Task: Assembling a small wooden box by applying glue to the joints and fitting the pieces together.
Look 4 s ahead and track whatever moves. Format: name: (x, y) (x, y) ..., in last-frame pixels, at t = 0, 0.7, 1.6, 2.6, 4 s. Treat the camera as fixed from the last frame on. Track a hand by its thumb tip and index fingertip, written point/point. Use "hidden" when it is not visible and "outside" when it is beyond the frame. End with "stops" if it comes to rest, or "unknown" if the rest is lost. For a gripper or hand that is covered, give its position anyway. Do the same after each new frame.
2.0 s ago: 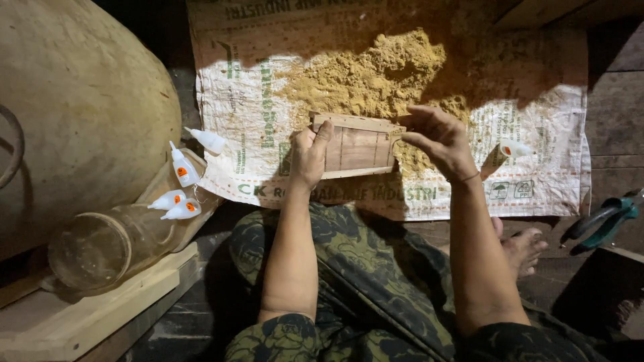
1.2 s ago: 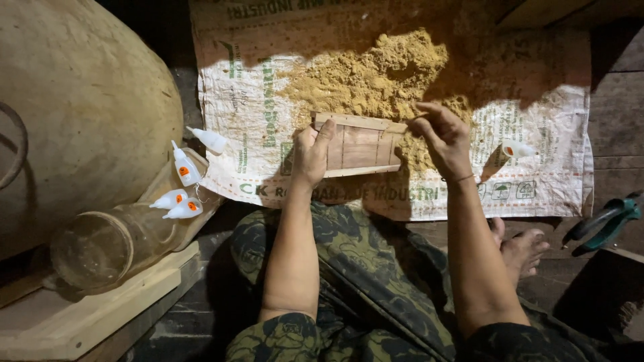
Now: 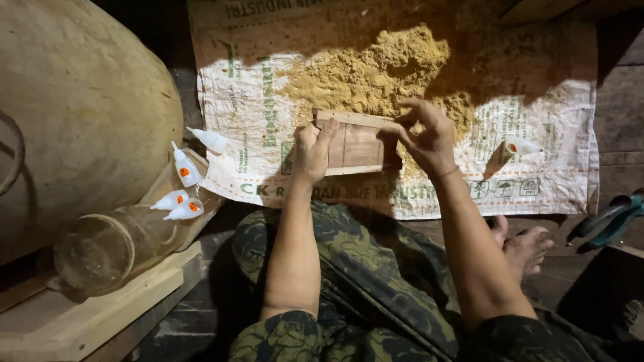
left hand: (334, 125)/(333, 144) (348, 152)/(336, 135) (348, 157)/(336, 133) (347, 156)/(334, 131) (343, 158)/(333, 138)
right hand: (388, 125)/(399, 104) (408, 113)/(412, 113) (369, 121)/(385, 105) (368, 122)/(371, 118) (420, 99)/(422, 102)

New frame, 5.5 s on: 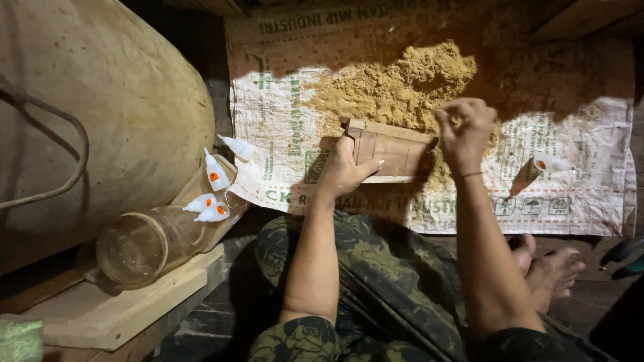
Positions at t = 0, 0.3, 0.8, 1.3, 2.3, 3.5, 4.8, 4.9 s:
small wooden box: (389, 152) (371, 153) (390, 151) (389, 151) (394, 151) (378, 150) (388, 149) (389, 149)
right hand: (439, 108)/(441, 112) (366, 125)/(373, 124) (434, 107)/(437, 97) (433, 109)/(434, 110) (474, 121)/(463, 123) (375, 127)/(381, 117) (446, 115)/(441, 109) (423, 127)/(435, 99)

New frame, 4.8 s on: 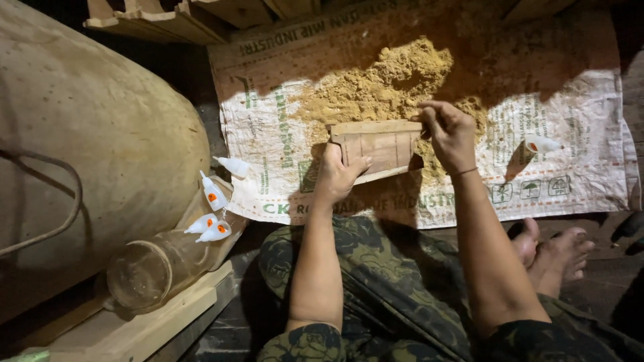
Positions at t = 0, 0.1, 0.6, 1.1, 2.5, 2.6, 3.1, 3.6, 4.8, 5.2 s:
small wooden box: (375, 150) (376, 150) (375, 149) (364, 158) (363, 153) (363, 152) (375, 149) (373, 149) (360, 152) (373, 149)
left hand: (356, 167)/(348, 151) (356, 167)/(347, 150) (368, 167)/(359, 151) (362, 169)/(364, 153) (349, 174)/(353, 153) (350, 171)/(352, 157) (361, 166)/(352, 151) (356, 164)/(347, 153) (359, 171)/(358, 153) (356, 165)/(345, 158)
right hand: (423, 110)/(419, 105) (403, 125)/(410, 96) (378, 123)/(378, 102) (344, 138)/(344, 113) (346, 134)/(353, 119) (355, 113)/(358, 111) (390, 115)/(403, 99) (397, 139)/(408, 116) (358, 115)/(352, 105) (425, 107)/(430, 98)

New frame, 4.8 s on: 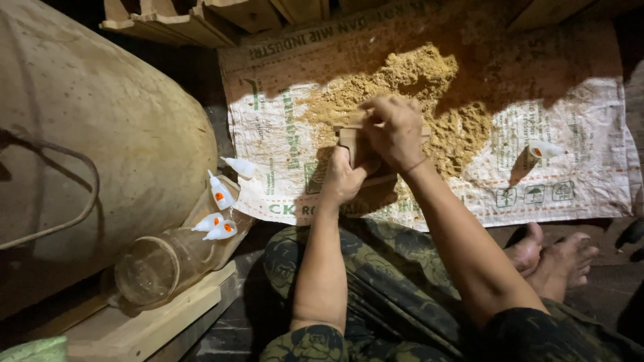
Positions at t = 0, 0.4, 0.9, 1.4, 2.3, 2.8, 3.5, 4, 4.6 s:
small wooden box: (366, 154) (379, 151) (363, 141) (361, 137) (365, 135) (362, 135) (353, 130) stops
small white glue bottle with orange label: (544, 151) (544, 151) (544, 151) (393, 175) (387, 176) (390, 157) (334, 147) (331, 148) (328, 148)
left hand: (365, 172)/(364, 155) (362, 166)/(351, 160) (351, 158)/(340, 147) (359, 163)/(342, 146) (367, 163)/(344, 156) (316, 135)/(331, 122) (287, 137)/(332, 135) (299, 144)/(348, 146) (314, 138)/(346, 138)
right hand: (365, 117)/(360, 107) (431, 109)/(437, 101) (516, 157)/(568, 137) (386, 180)/(395, 170) (386, 188)/(390, 174) (387, 166)/(395, 150) (346, 153)/(348, 144) (353, 156)/(348, 147) (347, 157)/(341, 148)

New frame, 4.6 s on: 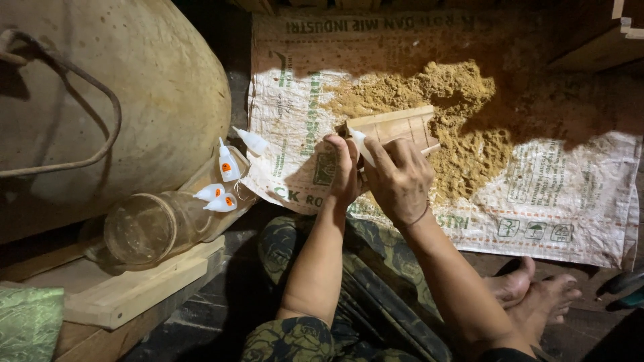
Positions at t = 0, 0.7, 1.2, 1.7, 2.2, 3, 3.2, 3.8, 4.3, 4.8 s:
small wooden box: (392, 133) (392, 132) (391, 135) (389, 139) (388, 140) (387, 140) (387, 140) (391, 148) stops
small white glue bottle with orange label: (363, 145) (367, 142) (383, 142) (395, 140) (405, 139) (419, 136) (421, 137) (448, 139) (438, 146) (448, 147)
left hand: (348, 130)/(376, 137) (334, 135)/(375, 132) (335, 129)/(384, 139) (331, 126)/(385, 114) (334, 141)/(355, 128) (331, 139)/(359, 151) (329, 139)/(355, 151) (335, 137)/(360, 149) (332, 138)/(355, 135) (336, 130)/(357, 154)
right hand: (374, 158)/(371, 147) (382, 156)/(377, 145) (388, 149)/(385, 139) (401, 148)/(399, 141) (410, 144)/(408, 137) (423, 141)/(423, 135) (426, 141)/(425, 134) (444, 141)/(453, 132) (439, 152)/(443, 143) (449, 150)/(452, 143)

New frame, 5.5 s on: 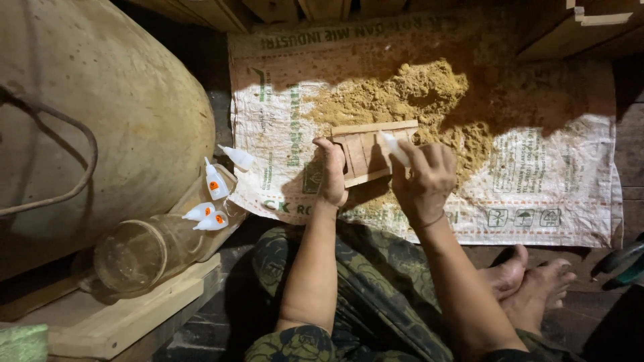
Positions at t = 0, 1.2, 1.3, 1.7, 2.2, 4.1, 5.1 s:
small wooden box: (374, 152) (373, 150) (373, 150) (373, 151) (344, 116) (363, 131) (385, 165)
small white glue bottle with orange label: (396, 149) (419, 148) (422, 147) (433, 147) (515, 145) (533, 175) (533, 175)
left hand: (314, 142)/(339, 159) (321, 146)/(345, 150) (322, 144)/(345, 147) (318, 148)/(341, 138) (338, 158)/(332, 134) (308, 139)/(340, 115) (357, 178)/(352, 178)
right hand: (400, 149)/(401, 147) (420, 151)/(423, 147) (426, 152)/(427, 146) (433, 154)/(436, 145) (505, 150)/(516, 146) (626, 160)/outside (431, 144)/(425, 159)

